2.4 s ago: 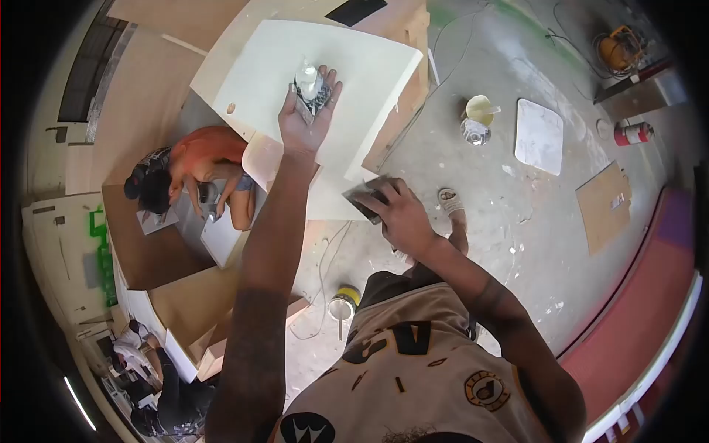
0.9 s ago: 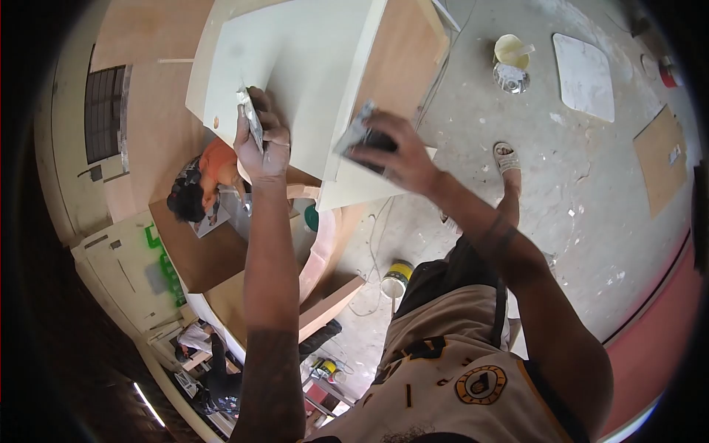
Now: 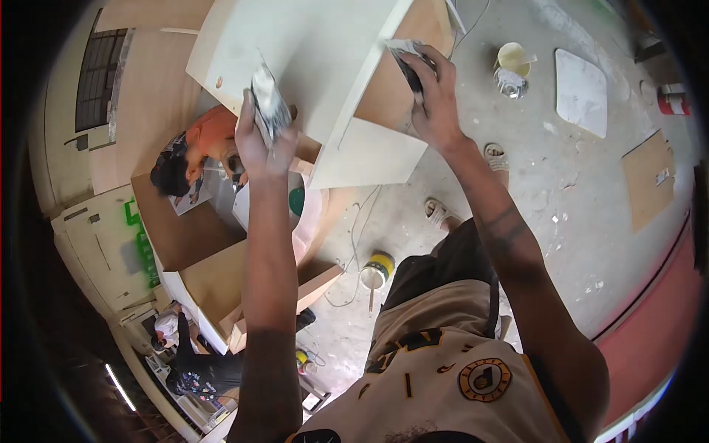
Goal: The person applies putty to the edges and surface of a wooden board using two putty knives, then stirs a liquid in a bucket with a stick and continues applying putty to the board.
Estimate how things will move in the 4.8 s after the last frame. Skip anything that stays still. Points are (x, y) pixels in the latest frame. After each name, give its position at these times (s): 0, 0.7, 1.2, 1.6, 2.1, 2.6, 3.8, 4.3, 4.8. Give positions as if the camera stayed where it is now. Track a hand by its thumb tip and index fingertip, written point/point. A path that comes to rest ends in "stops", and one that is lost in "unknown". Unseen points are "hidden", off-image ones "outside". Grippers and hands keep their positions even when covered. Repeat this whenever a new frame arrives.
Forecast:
wide metal putty knife with a heap of white putty: (269, 102) (272, 88) (280, 86) (287, 76) (283, 82) (285, 83) (284, 81) (374, 174) (369, 90)
metal putty knife with dark grip: (408, 63) (356, 150) (361, 195) (349, 191) (359, 175) (381, 191) (408, 166) (431, 130) (467, 90)
left hand: (245, 99)/(260, 82) (254, 89)/(265, 69) (253, 85)/(267, 67) (255, 80)/(275, 62) (256, 82)/(274, 66) (256, 85)/(274, 67) (254, 86)/(273, 67) (329, 154)/(363, 130) (374, 132)/(394, 75)
right hand: (419, 93)/(398, 62) (358, 173)/(340, 161) (369, 197)/(347, 173) (363, 188)/(331, 158) (378, 169)/(349, 164) (395, 187)/(366, 177) (412, 183)/(391, 157) (434, 181)/(401, 169) (503, 77)/(464, 68)

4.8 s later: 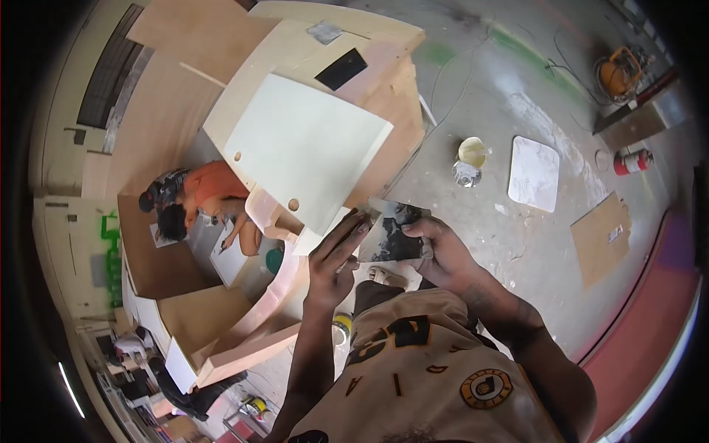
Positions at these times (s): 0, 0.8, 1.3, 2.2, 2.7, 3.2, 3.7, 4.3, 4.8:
wide metal putty knife with a heap of white putty: (352, 230) (300, 174) (302, 170) (304, 170) (304, 170) (305, 172) (321, 201) (306, 207) (299, 186)
metal putty knife with dark grip: (395, 231) (398, 144) (405, 151) (364, 204) (404, 146) (375, 175) (384, 186) (384, 212) (388, 166)
left hand: (352, 248)/(364, 227) (275, 175)/(291, 161) (278, 176)/(293, 161) (280, 175)/(295, 161) (281, 174)/(296, 162) (282, 176)/(298, 162) (297, 188)/(311, 180) (281, 207)/(296, 189) (280, 185)/(289, 170)
right hand: (412, 227)/(398, 217) (398, 153)/(401, 135) (401, 163)/(403, 146) (373, 218)/(359, 197) (418, 168)/(405, 139) (389, 192)/(371, 169) (399, 213)/(379, 191) (386, 219)/(379, 205) (391, 165)/(386, 160)

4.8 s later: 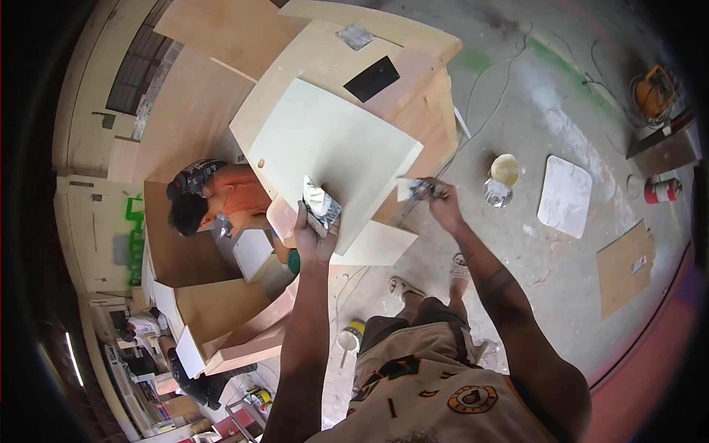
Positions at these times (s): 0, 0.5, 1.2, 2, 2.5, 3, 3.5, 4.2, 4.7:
wide metal putty knife with a heap of white putty: (320, 205) (346, 220) (347, 315) (346, 428) outside (519, 406) (530, 385) (458, 399) (382, 388)
metal putty knife with dark grip: (415, 189) (456, 161) (445, 255) (421, 357) outside (540, 370) (599, 411) (513, 275) (543, 207)
left hand: (300, 203)/(311, 187) (320, 214)/(339, 202) (318, 318)/(326, 302) (329, 434)/(331, 422) outside (508, 423)/(509, 399) (497, 410)/(509, 389) (429, 410)/(436, 391) (361, 400)/(363, 382)
right hand: (419, 188)/(414, 183) (462, 151)/(452, 152) (342, 266)/(346, 274) (422, 360)/(413, 341) outside (544, 373)/(536, 359) (604, 407)/(602, 412) (529, 270)/(508, 272) (549, 218)/(535, 205)

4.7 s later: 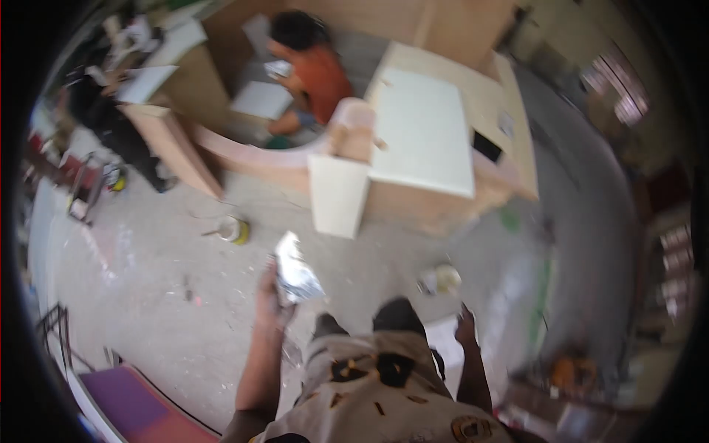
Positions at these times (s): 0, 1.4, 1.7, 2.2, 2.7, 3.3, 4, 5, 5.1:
wide metal putty knife with a heap of white putty: (295, 271) (396, 305) (408, 316) (418, 312) (446, 291) (424, 277) (426, 285) (444, 172) (440, 157)
metal putty knife with dark grip: (464, 310) (390, 216) (393, 205) (438, 202) (482, 212) (463, 261) (495, 198) (499, 193) (494, 189)
left hand: (270, 261)/(287, 251) (368, 307)/(378, 289) (382, 312)/(385, 297) (392, 304)/(401, 292) (426, 279)/(436, 270) (406, 263)/(410, 255) (408, 273)/(416, 264) (435, 154)/(443, 153) (431, 138)/(440, 141)
right hand: (460, 319)/(462, 303) (396, 223)/(390, 213) (394, 208)/(389, 197) (441, 209)/(439, 200) (485, 220)/(483, 217) (462, 256)/(457, 254) (500, 197)/(500, 197) (498, 202)/(502, 190) (492, 202)/(502, 183)

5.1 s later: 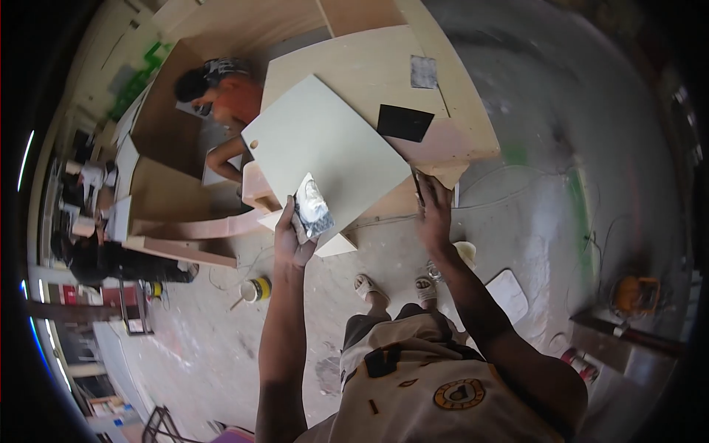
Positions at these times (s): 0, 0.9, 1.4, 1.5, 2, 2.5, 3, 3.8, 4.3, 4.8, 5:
wide metal putty knife with a heap of white putty: (314, 207) (322, 188) (323, 188) (323, 188) (322, 188) (322, 189) (333, 212) (351, 290) (325, 323) (368, 313) (363, 301)
metal putty knife with dark grip: (418, 186) (402, 189) (409, 184) (391, 203) (417, 182) (405, 199) (394, 217) (379, 268) (395, 295) (410, 243) (403, 165)
left hand: (289, 199)/(306, 189) (303, 177)/(323, 172) (302, 177)/(322, 172) (304, 177)/(323, 172) (301, 179)/(321, 172) (303, 178)/(323, 172) (316, 196)/(335, 189) (325, 272)/(342, 262) (325, 340)/(321, 308) (377, 336)/(372, 314) (349, 323)/(358, 297)
right hand: (424, 201)/(424, 176) (403, 214)/(399, 185) (411, 211)/(407, 182) (394, 225)/(384, 198) (420, 208)/(413, 180) (403, 217)/(403, 198) (388, 240)/(386, 224) (373, 297)/(365, 293) (398, 285)/(384, 280) (422, 241)/(407, 228) (416, 173)/(399, 162)

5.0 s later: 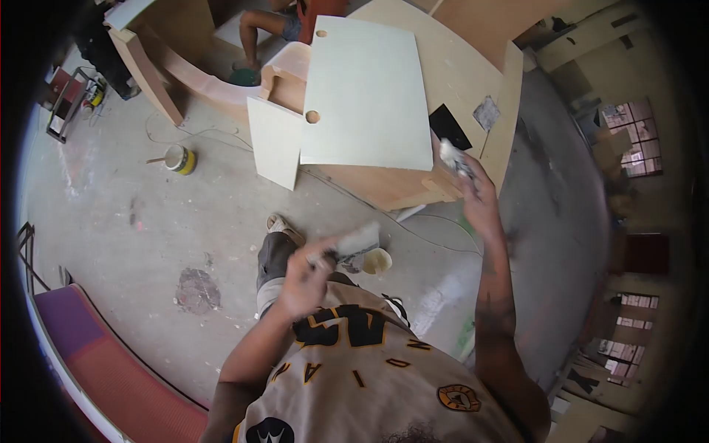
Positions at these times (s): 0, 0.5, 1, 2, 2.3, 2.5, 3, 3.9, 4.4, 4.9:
wide metal putty knife with a heap of white putty: (354, 243) (358, 116) (362, 115) (359, 253) (324, 256) (311, 252) (296, 275) (298, 335) (329, 288) (368, 280)
metal putty knife with dark grip: (456, 163) (431, 180) (417, 145) (393, 255) (389, 274) (375, 303) (316, 297) (326, 340) (373, 326) (377, 279)
left hand: (330, 257)/(345, 236) (326, 107)/(353, 104) (327, 107)/(358, 104) (340, 229)/(360, 231) (292, 239)/(314, 234) (277, 248)/(295, 248) (281, 275)/(293, 266) (284, 308)/(305, 314) (315, 271)/(325, 277) (365, 269)/(363, 274)
right hand: (460, 176)/(456, 159) (452, 191)/(433, 176) (435, 151)/(419, 140) (396, 272)/(385, 257) (402, 284)/(387, 264) (384, 311)/(373, 292) (320, 312)/(309, 290) (329, 324)/(323, 316) (372, 328)/(375, 319) (380, 279)/(383, 272)

